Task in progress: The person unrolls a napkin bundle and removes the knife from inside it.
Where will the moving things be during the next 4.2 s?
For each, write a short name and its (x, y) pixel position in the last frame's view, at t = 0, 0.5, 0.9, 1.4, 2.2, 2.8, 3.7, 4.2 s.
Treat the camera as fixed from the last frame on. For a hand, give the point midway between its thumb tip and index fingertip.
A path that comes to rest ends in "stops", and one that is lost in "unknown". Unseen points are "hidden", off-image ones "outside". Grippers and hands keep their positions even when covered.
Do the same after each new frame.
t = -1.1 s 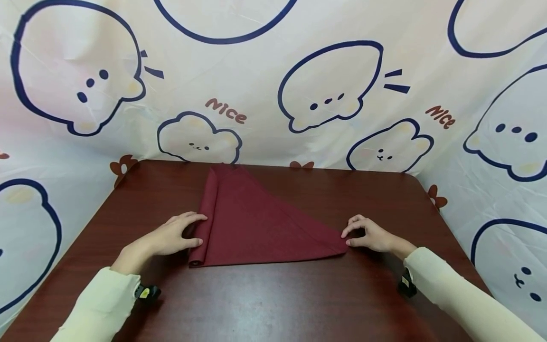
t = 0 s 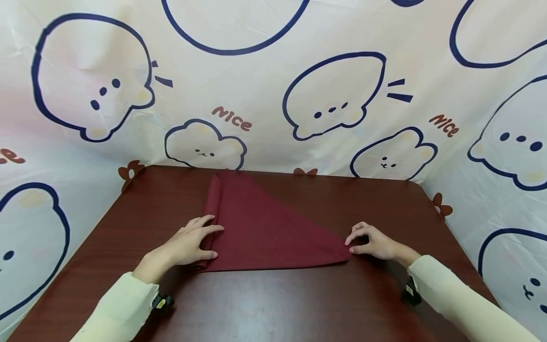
left hand: (215, 241) (213, 242) (208, 243) (197, 242) (193, 241) (202, 237) (204, 247) (202, 245)

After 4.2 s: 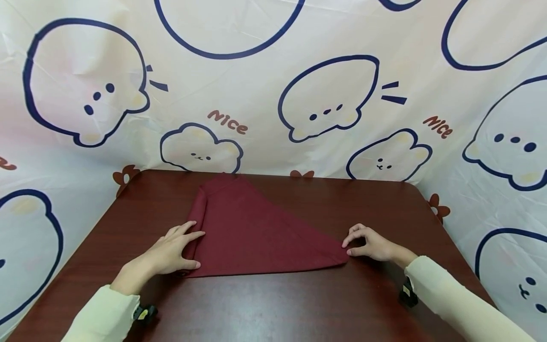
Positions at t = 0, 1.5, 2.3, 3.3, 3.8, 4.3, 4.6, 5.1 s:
left hand: (198, 250) (177, 248) (174, 247) (182, 235) (187, 248) (182, 249) (177, 249) (166, 247)

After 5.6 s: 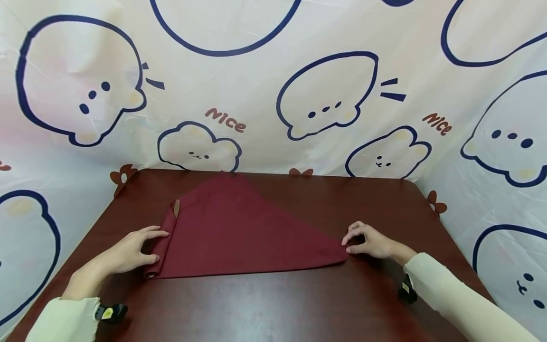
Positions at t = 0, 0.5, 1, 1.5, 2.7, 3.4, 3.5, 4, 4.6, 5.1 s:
copper-colored table knife: (176, 208) (176, 209) (176, 209) (176, 208) (176, 209) (176, 208) (176, 209) (175, 209) (170, 210) (164, 213)
left hand: (158, 248) (158, 246) (158, 247) (161, 245) (174, 247) (168, 246) (167, 246) (162, 245) (156, 244) (147, 244)

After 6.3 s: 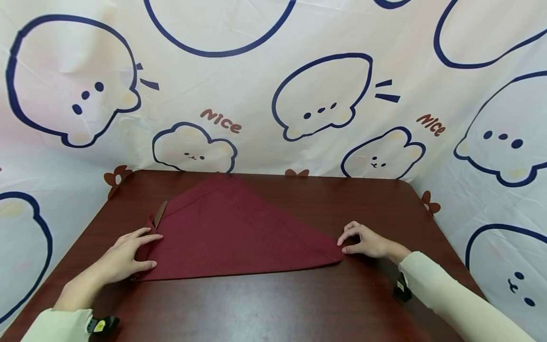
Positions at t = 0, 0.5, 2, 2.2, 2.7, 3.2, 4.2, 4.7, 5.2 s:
copper-colored table knife: (160, 215) (159, 215) (146, 220) (145, 220) (146, 220) (147, 220) (145, 223) (142, 223) (138, 222)
left hand: (154, 251) (149, 251) (128, 247) (127, 247) (129, 247) (130, 246) (134, 252) (126, 251) (120, 249)

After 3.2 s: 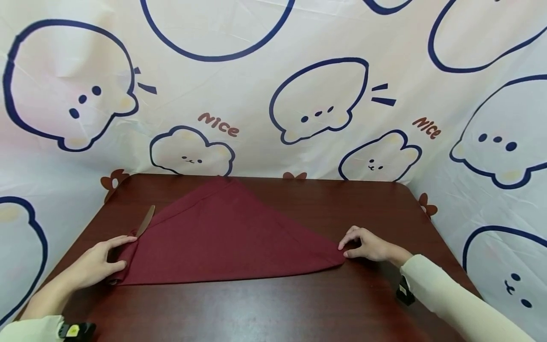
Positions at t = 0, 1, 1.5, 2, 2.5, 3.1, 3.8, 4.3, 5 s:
copper-colored table knife: (144, 223) (142, 226) (139, 226) (135, 226) (135, 225) (135, 226) (134, 226) (133, 227) (126, 230)
left hand: (127, 250) (130, 256) (123, 255) (117, 254) (121, 256) (119, 257) (119, 257) (117, 257) (106, 255)

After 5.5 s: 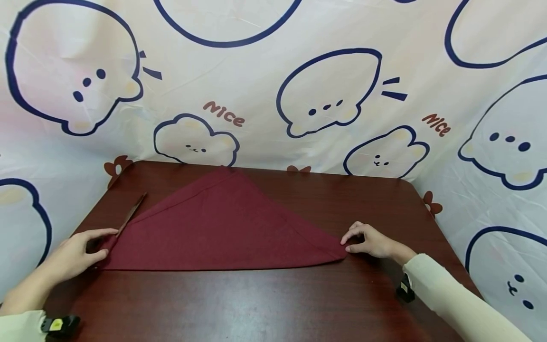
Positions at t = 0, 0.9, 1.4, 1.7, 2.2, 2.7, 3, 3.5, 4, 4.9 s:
dark red cloth napkin: (226, 228) (237, 228) stops
copper-colored table knife: (129, 218) (145, 216) (146, 219) (138, 221) (136, 219) (138, 219) (137, 219) (134, 223) (124, 224) (121, 228)
left hand: (107, 242) (129, 244) (131, 244) (120, 242) (115, 242) (122, 247) (120, 246) (110, 244) (100, 244) (102, 255)
right hand: (338, 247) (352, 249) (356, 249) unknown

